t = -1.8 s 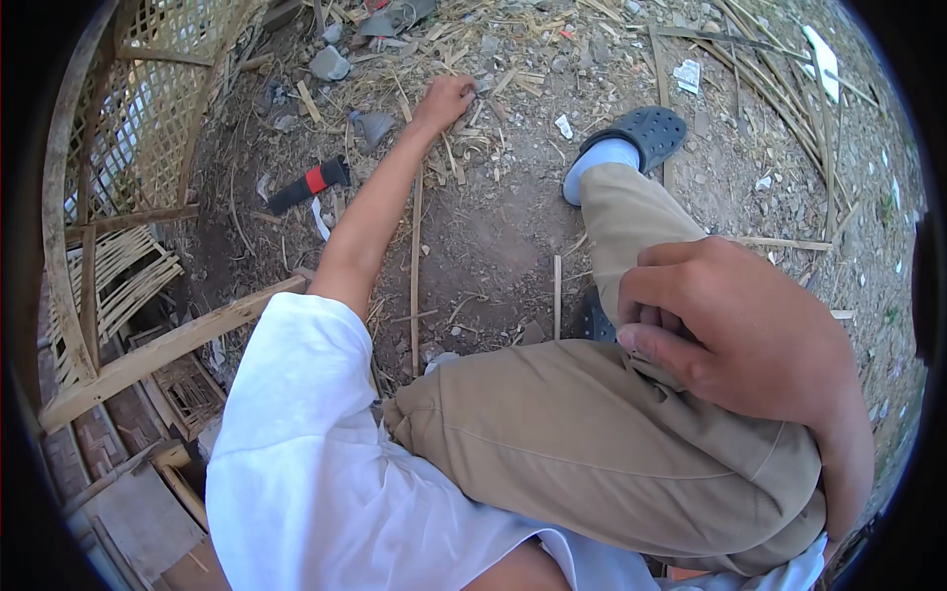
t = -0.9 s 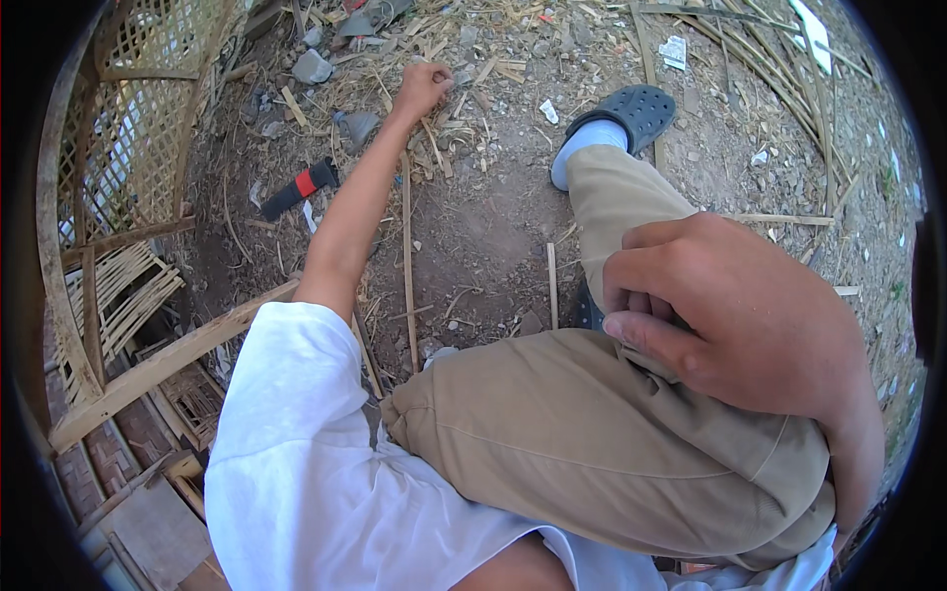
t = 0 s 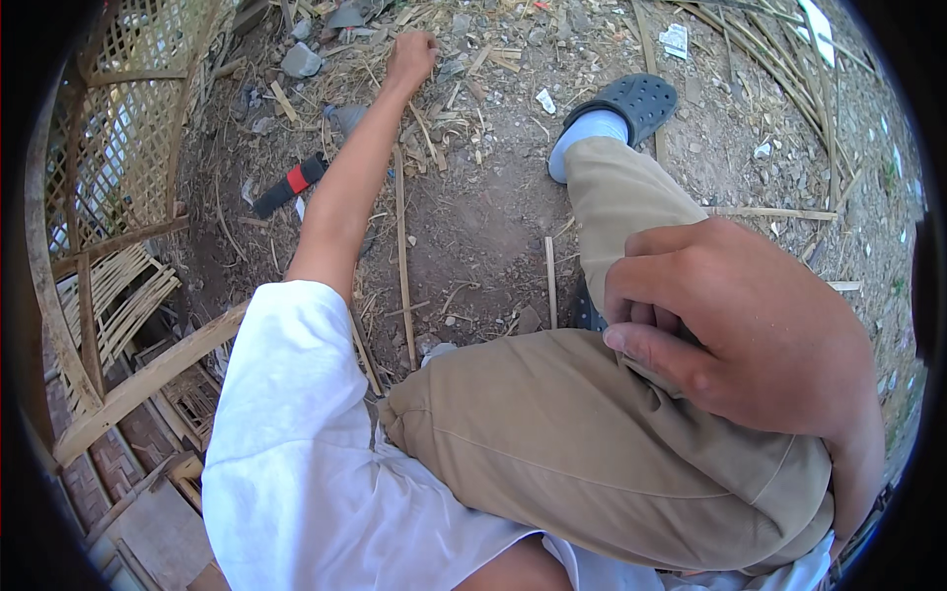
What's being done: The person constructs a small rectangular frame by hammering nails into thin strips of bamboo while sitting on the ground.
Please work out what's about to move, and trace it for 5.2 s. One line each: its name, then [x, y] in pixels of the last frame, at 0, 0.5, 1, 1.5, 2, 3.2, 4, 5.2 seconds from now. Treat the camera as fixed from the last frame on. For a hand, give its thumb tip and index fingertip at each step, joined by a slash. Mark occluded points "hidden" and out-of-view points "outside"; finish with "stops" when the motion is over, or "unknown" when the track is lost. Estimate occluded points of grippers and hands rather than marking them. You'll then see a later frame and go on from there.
left hand: [439, 50]/[434, 46] [421, 39]/[429, 35] [445, 59]/[442, 54] [441, 55]/[447, 50] [444, 64]/[438, 59] [400, 40]/[399, 39] [436, 49]/[434, 48] [399, 62]/[397, 58]
right hand: [639, 341]/[651, 327] [641, 339]/[651, 323] [642, 339]/[651, 325] [645, 337]/[646, 323] [642, 335]/[648, 326] [645, 336]/[648, 324] [652, 333]/[656, 322] [658, 335]/[649, 321]

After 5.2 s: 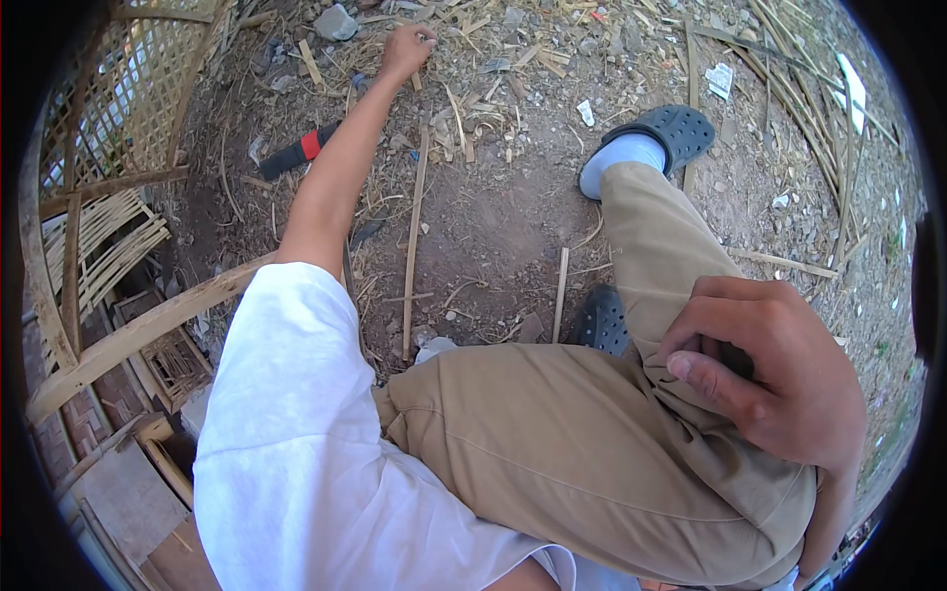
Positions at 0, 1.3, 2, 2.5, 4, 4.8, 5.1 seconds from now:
flat bamboo strip: [694, 89] [694, 89] [694, 89] [694, 89] [694, 89] [694, 89] [701, 184]
left hand: [432, 41]/[430, 36] [490, 54]/[483, 50] [412, 128]/[409, 129] [424, 204]/[430, 208] [651, 221]/[685, 224] [662, 218]/[684, 224] [663, 219]/[683, 223]
right hand: [687, 374]/[682, 360] [681, 370]/[686, 358] [779, 262]/[772, 255] [775, 292]/[766, 289] [717, 257]/[715, 243] [709, 251]/[716, 240] [670, 252]/[687, 243]

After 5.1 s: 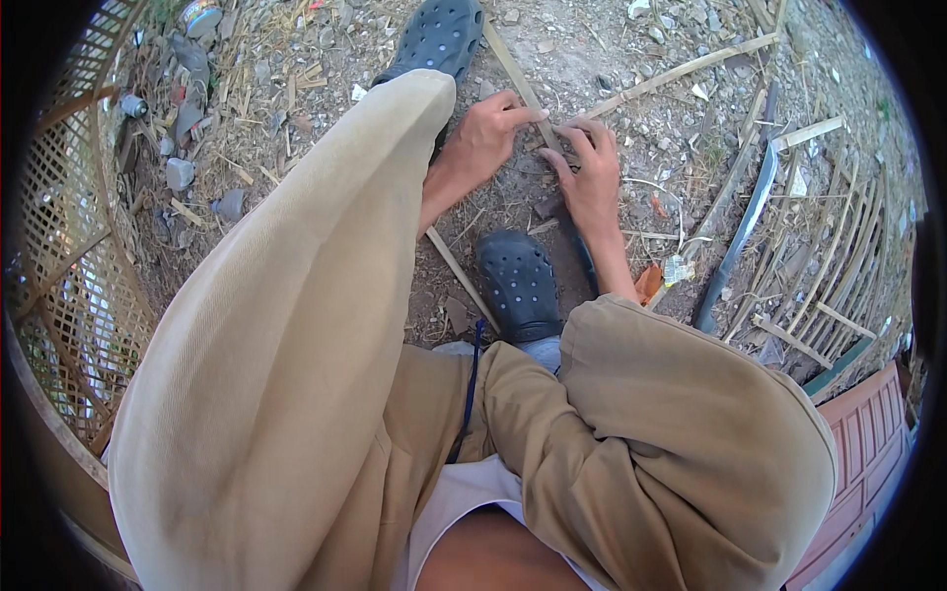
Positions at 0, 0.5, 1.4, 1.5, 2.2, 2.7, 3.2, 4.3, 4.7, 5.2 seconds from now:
flat bamboo strip: [511, 66] [515, 71] [603, 30] [611, 20] [504, 82] [485, 84] stops
long curved bamboo strip: [669, 75] [669, 75] [669, 75] [669, 75] [669, 75] [620, 84] [614, 88] [628, 77] stops
left hand: [520, 124]/[543, 113] [508, 142]/[513, 131] [467, 190]/[474, 185] [470, 188]/[476, 183] [487, 174]/[491, 142] [490, 170]/[504, 129] [490, 171]/[509, 132] [486, 150]/[519, 120] [510, 140]/[515, 123] [517, 133]/[518, 124]
right hand: [551, 152]/[561, 131] [553, 150]/[564, 139] [707, 109]/[732, 102] [710, 105]/[733, 100] [547, 153]/[554, 126] [526, 152]/[529, 129] [525, 150]/[534, 132] [522, 146]/[540, 145] [534, 153]/[549, 153] [594, 220]/[602, 216]

